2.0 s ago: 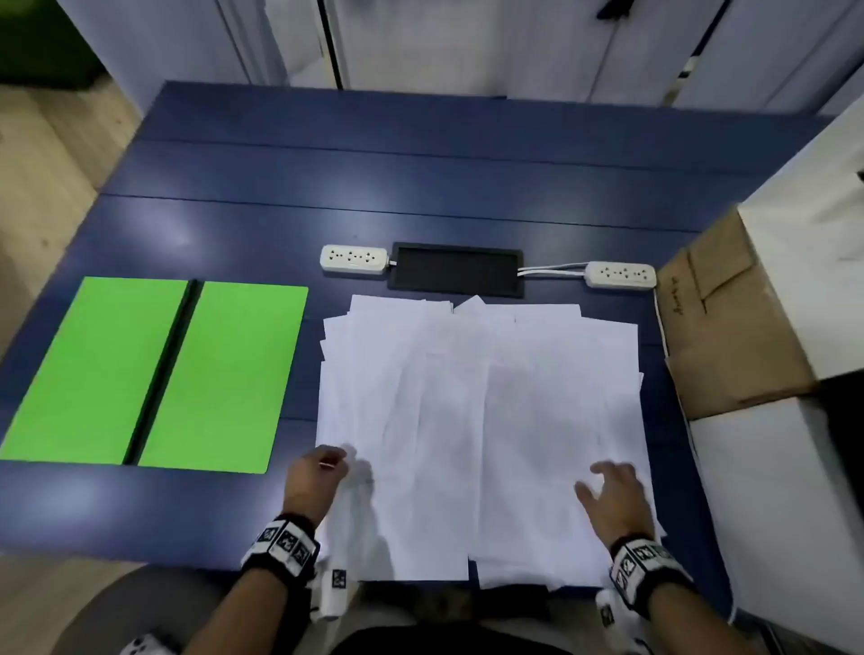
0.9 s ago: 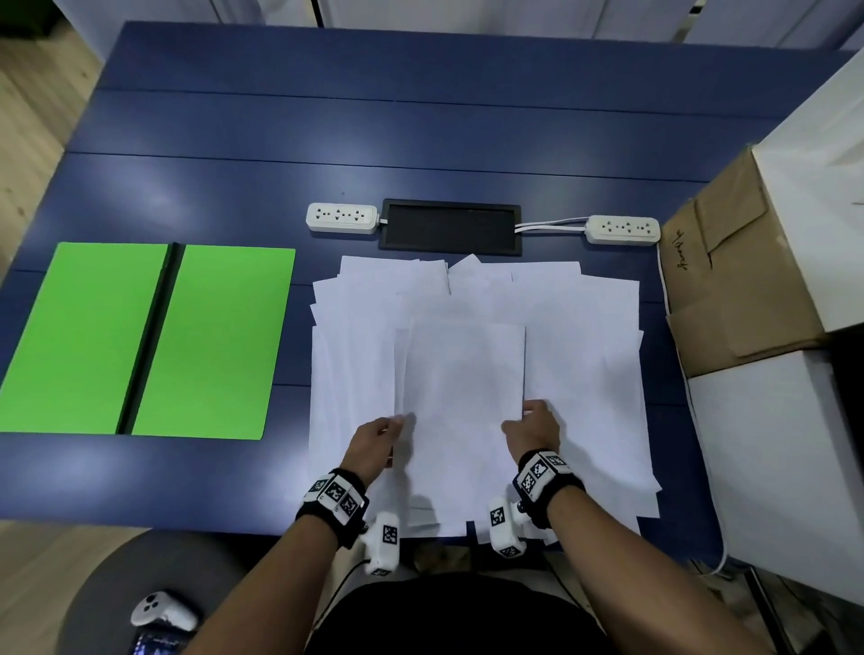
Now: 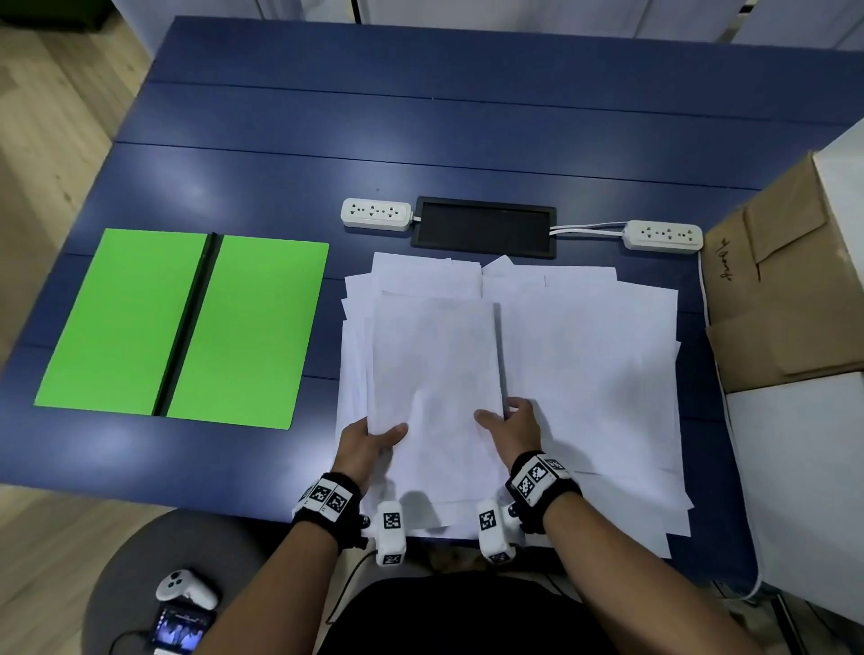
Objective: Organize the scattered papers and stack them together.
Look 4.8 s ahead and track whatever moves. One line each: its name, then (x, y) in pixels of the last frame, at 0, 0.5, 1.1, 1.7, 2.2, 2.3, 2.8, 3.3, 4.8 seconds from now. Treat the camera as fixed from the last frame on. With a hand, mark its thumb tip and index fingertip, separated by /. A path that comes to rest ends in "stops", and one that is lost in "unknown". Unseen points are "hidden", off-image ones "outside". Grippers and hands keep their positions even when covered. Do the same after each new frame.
stack of white papers: (437, 401) (438, 404) (441, 399) (438, 399) (420, 392) (411, 392) (426, 394) stops
left hand: (406, 430)/(403, 426) (355, 404)/(336, 402) (381, 414)/(376, 402) (376, 416)/(370, 404) (381, 407)/(375, 412) (382, 413)/(375, 422) stops
right hand: (478, 413)/(500, 406) (506, 419)/(507, 409) (504, 430)/(505, 420) (513, 427)/(507, 408) (468, 415)/(479, 394) (454, 415)/(458, 396) (588, 418)/(652, 414) (645, 413)/(648, 402) (623, 351)/(628, 343)

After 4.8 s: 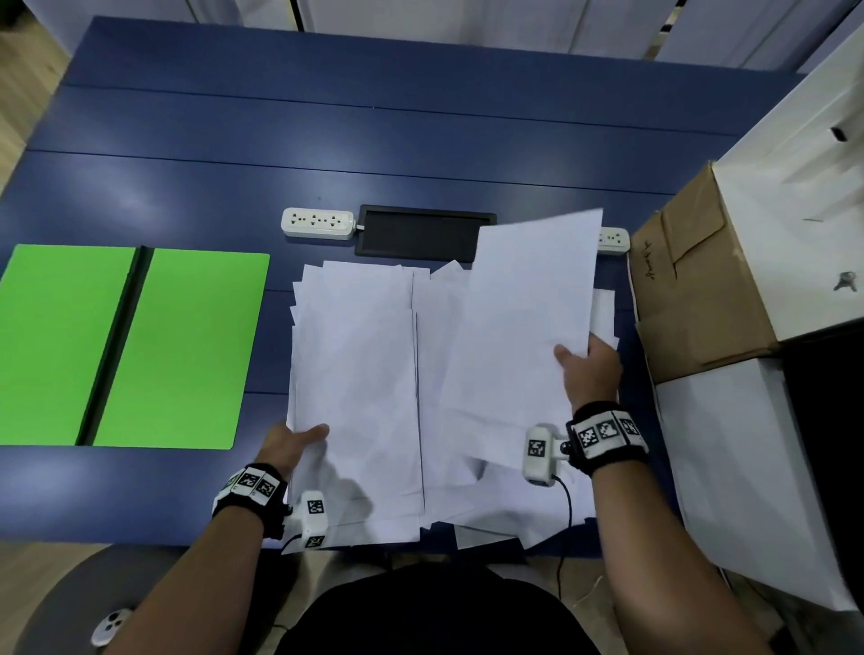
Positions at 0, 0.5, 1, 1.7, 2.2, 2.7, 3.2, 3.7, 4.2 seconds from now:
right hand: (557, 350)/(561, 342) (518, 354)/(525, 347) (492, 401)/(500, 391) (549, 402)/(557, 400) (566, 410)/(577, 400) (566, 407)/(578, 389) (555, 422)/(564, 410) (552, 393)/(562, 399) (547, 405)/(555, 395)

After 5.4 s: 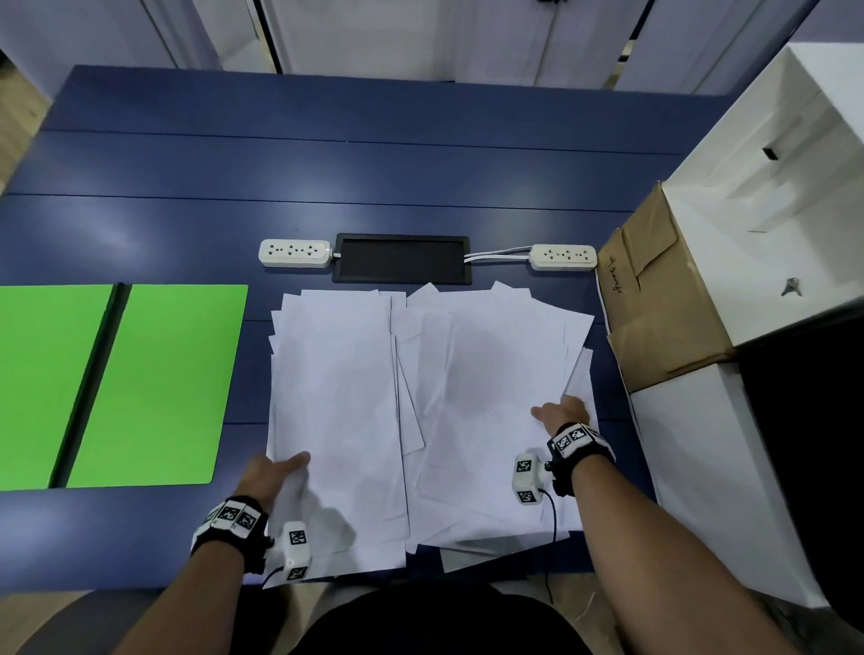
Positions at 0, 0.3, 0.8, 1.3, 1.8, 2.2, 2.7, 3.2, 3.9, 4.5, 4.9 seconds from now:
left hand: (307, 456)/(296, 468) (308, 457)/(295, 471) (309, 467)/(296, 471) (257, 421)/(283, 449) (277, 448)/(289, 450) (295, 450)/(292, 449) stops
right hand: (538, 412)/(554, 408) (579, 408)/(588, 391) (577, 369)/(581, 352) (432, 420)/(444, 400) (397, 431)/(397, 385) (434, 419)/(459, 405) (470, 419)/(476, 401) (483, 433)/(503, 427) (570, 438)/(587, 429) (525, 411)/(528, 401) (562, 434)/(572, 425)

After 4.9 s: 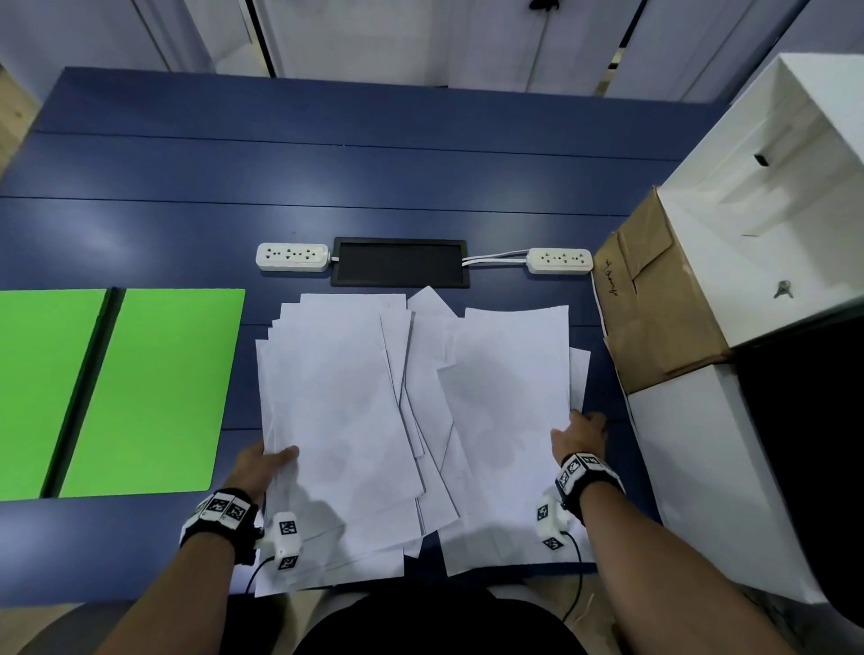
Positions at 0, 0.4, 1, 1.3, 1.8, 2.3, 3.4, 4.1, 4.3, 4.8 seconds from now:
left hand: (292, 454)/(292, 449) (294, 454)/(293, 447) (296, 457)/(294, 453) (272, 414)/(281, 435) (304, 462)/(300, 452) stops
right hand: (562, 436)/(571, 427) (573, 430)/(583, 407) (525, 382)/(526, 360) (427, 424)/(424, 400) (437, 434)/(454, 425) (524, 446)/(538, 428) (517, 422)/(531, 409) (471, 416)/(485, 406) (474, 418)/(487, 416) (553, 370)/(566, 361)

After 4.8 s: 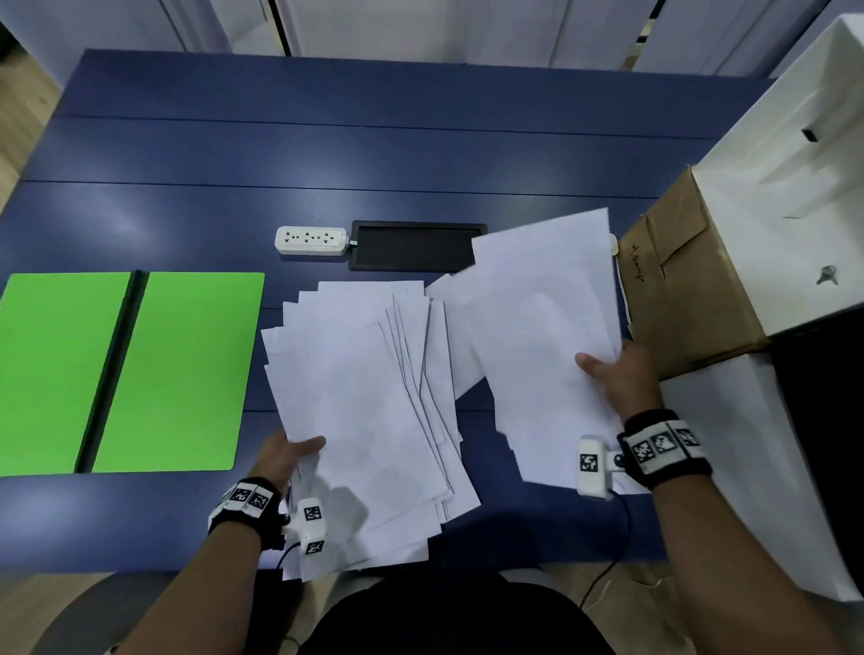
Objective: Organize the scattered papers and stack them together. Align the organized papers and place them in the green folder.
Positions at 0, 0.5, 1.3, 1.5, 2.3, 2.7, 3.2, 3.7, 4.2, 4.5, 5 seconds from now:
stack of white papers: (365, 423) (386, 421) (378, 424) (377, 427) (378, 428) (375, 425) (381, 424) (392, 425) (392, 425) (395, 422) (423, 258)
left hand: (322, 447)/(318, 432) (324, 431)/(323, 434) (331, 450)/(324, 438) (330, 454)/(324, 442) (334, 451)/(328, 438) (329, 444)/(330, 436) (344, 432)/(336, 428) (354, 415)/(350, 429) (361, 418)/(348, 422) (363, 430)/(354, 424) (360, 348)/(356, 333)
right hand: (576, 357)/(590, 349) (433, 405)/(436, 389) (458, 369)/(473, 367) (457, 371)/(460, 373) (516, 261)/(509, 274) (399, 352)/(403, 362) (436, 405)/(464, 399) (433, 412)/(448, 404) (428, 415)/(436, 404) (434, 417)/(445, 411) (473, 322)/(482, 315)

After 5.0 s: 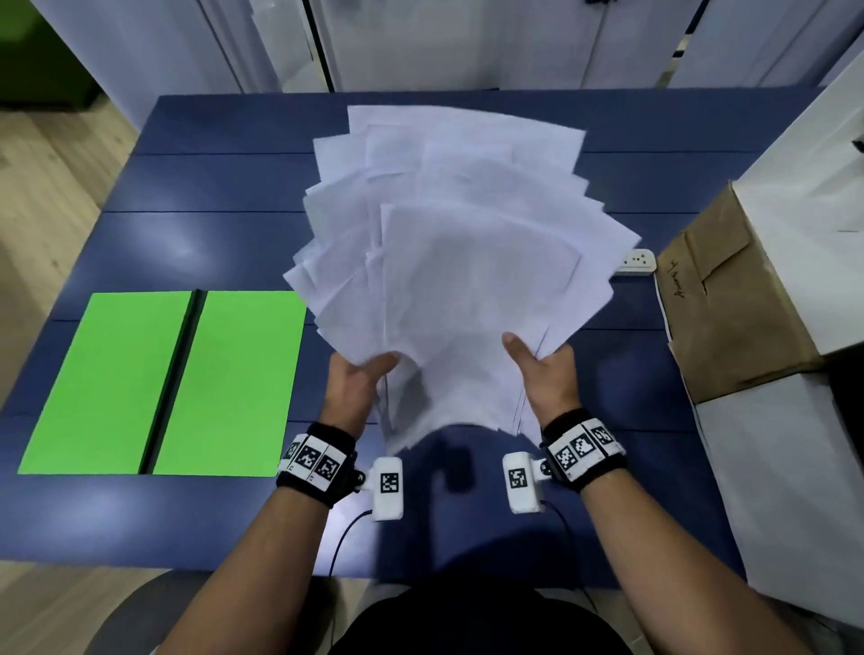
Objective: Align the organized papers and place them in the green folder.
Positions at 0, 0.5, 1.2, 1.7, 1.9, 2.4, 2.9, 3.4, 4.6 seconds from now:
stack of white papers: (459, 277) (463, 299) (476, 303) (478, 313) (477, 315) (476, 313) (470, 311) stops
left hand: (399, 362)/(395, 347) (405, 368)/(399, 341) (421, 361)/(415, 334) (422, 368)/(414, 334) (422, 368)/(420, 333) (425, 372)/(424, 337) (426, 371)/(418, 334) (425, 369)/(421, 336) (419, 368)/(414, 340)
right hand: (507, 338)/(517, 331) (513, 358)/(524, 337) (515, 346)/(527, 324) (563, 290)/(575, 262) (595, 261)/(587, 262) (574, 255)/(566, 257) (517, 287)/(541, 261) (533, 262)/(542, 243) (535, 247)/(536, 243)

